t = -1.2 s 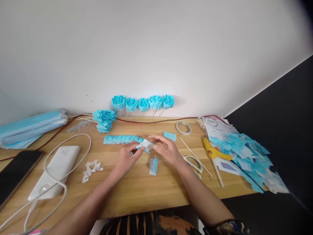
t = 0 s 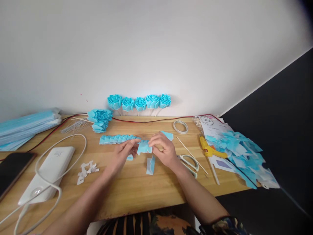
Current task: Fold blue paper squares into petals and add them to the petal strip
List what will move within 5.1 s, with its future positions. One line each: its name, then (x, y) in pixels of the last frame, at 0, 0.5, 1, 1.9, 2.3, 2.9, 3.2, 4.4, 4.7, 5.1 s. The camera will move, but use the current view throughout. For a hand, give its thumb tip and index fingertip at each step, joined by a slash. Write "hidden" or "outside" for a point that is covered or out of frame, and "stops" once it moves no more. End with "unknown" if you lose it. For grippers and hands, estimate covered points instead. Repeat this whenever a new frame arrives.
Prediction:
light blue and white paper square: (144, 148) (140, 144) (137, 139) (135, 140) (138, 143) (137, 142) (137, 141) (139, 144) (147, 147) (149, 150)
left hand: (136, 140)/(141, 141) (141, 146)/(138, 134) (137, 144)/(134, 130) (138, 145)/(134, 132) (140, 148)/(138, 134) (142, 147)/(138, 135) (141, 147)/(137, 134) (143, 149)/(140, 135) (135, 138)/(143, 137) (144, 150)/(147, 146)
right hand: (152, 145)/(149, 147) (151, 144)/(144, 140) (145, 146)/(146, 153) (145, 149)/(146, 154) (144, 149)/(146, 154) (146, 151)/(147, 154) (145, 149)/(146, 153) (152, 146)/(145, 135) (150, 145)/(148, 146) (150, 142)/(149, 144)

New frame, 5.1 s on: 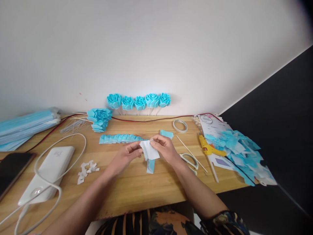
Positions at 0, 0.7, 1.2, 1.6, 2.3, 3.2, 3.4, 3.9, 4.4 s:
light blue and white paper square: (150, 149) (143, 143) (144, 144) (138, 141) (139, 141) stops
left hand: (145, 149)/(148, 145) (139, 143)/(137, 149) (139, 142)/(138, 150) (136, 139)/(137, 143) (139, 143)/(141, 142) (142, 143)/(144, 139) (141, 143)/(142, 139) (141, 144)/(142, 140) (142, 146)/(139, 152)
right hand: (150, 142)/(149, 143) (153, 141)/(147, 128) (145, 149)/(145, 130) (151, 147)/(146, 132) (143, 151)/(141, 151) (144, 150)/(143, 149) (145, 146)/(145, 145) (145, 145)/(145, 140) (149, 143)/(147, 130)

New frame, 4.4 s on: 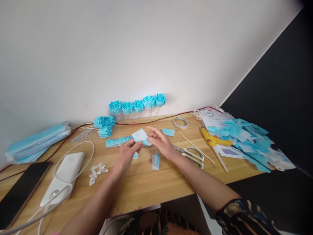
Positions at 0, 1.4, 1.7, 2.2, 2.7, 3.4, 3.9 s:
light blue and white paper square: (141, 137) (147, 148) (146, 150) (146, 149) (146, 147) (149, 148) (149, 148)
right hand: (149, 138)/(146, 127) (149, 141)/(148, 141) (152, 143)/(146, 145) (152, 143)/(145, 145) (154, 140)/(147, 136) (148, 147)/(145, 137) (148, 147)/(146, 136)

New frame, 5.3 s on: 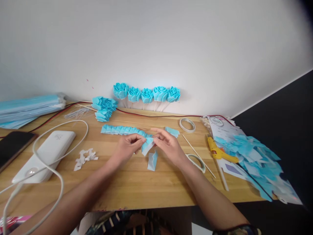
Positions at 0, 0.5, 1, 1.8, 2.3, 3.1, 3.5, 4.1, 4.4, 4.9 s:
light blue and white paper square: (147, 146) (149, 145) (149, 146) (151, 145) (150, 155) (140, 131) (144, 138) (145, 133) stops
left hand: (147, 139)/(144, 144) (145, 136)/(145, 148) (145, 136)/(145, 147) (147, 141)/(147, 131) (151, 147)/(149, 130) (140, 131)/(142, 126) (143, 134)/(145, 132) (143, 134)/(142, 125) (147, 138)/(140, 123) (145, 137)/(141, 124)
right hand: (154, 139)/(151, 130) (153, 141)/(149, 134) (153, 141)/(149, 133) (154, 139)/(152, 128) (151, 147)/(147, 130) (154, 143)/(147, 140) (153, 143)/(149, 143) (153, 140)/(153, 142) (153, 140)/(154, 142) (154, 138)/(155, 135)

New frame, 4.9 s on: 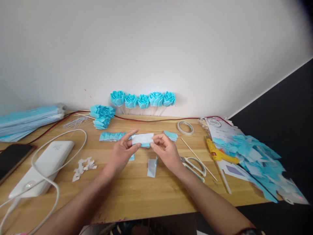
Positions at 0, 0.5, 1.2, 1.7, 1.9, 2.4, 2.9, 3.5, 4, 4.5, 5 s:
light blue and white paper square: (142, 139) (148, 140) (142, 143) (144, 142) (143, 141) (144, 143) (148, 140) (149, 142) (151, 151) (148, 152) (146, 154)
left hand: (142, 143)/(138, 130) (145, 145)/(141, 130) (142, 143)/(141, 151) (143, 144)/(147, 145) (144, 145)/(146, 148) (146, 147)/(147, 139) (147, 149)/(147, 145) (146, 146)/(146, 147) (149, 151)/(147, 160) (148, 149)/(146, 158) (147, 146)/(143, 157)
right hand: (152, 144)/(152, 140) (151, 147)/(148, 137) (156, 148)/(147, 143) (149, 153)/(147, 154) (150, 149)/(149, 150) (150, 146)/(152, 146) (152, 145)/(150, 137) (148, 148)/(148, 145) (150, 147)/(148, 140) (151, 146)/(151, 145) (153, 150)/(147, 149)

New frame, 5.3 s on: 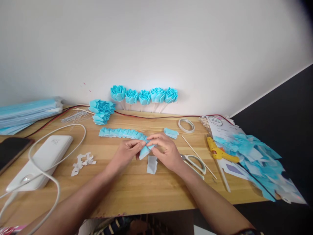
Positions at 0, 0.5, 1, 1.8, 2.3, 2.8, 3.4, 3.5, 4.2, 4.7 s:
light blue and white paper square: (146, 150) (146, 146) (145, 148) (146, 149) (151, 147) (149, 147) (150, 148) (150, 149) (146, 141) (146, 142)
left hand: (147, 142)/(145, 152) (145, 141)/(143, 151) (144, 141)/(145, 147) (146, 142)/(144, 153) (147, 143)/(147, 147) (146, 143)/(145, 149) (148, 145)/(146, 150) (148, 146)/(147, 151) (144, 141)/(143, 146) (145, 142)/(143, 148)
right hand: (153, 147)/(147, 147) (153, 140)/(151, 149) (151, 143)/(151, 152) (148, 150)/(150, 156) (151, 147)/(152, 152) (154, 141)/(150, 137) (154, 141)/(149, 142) (150, 143)/(150, 143) (149, 146)/(149, 144) (152, 145)/(150, 146)

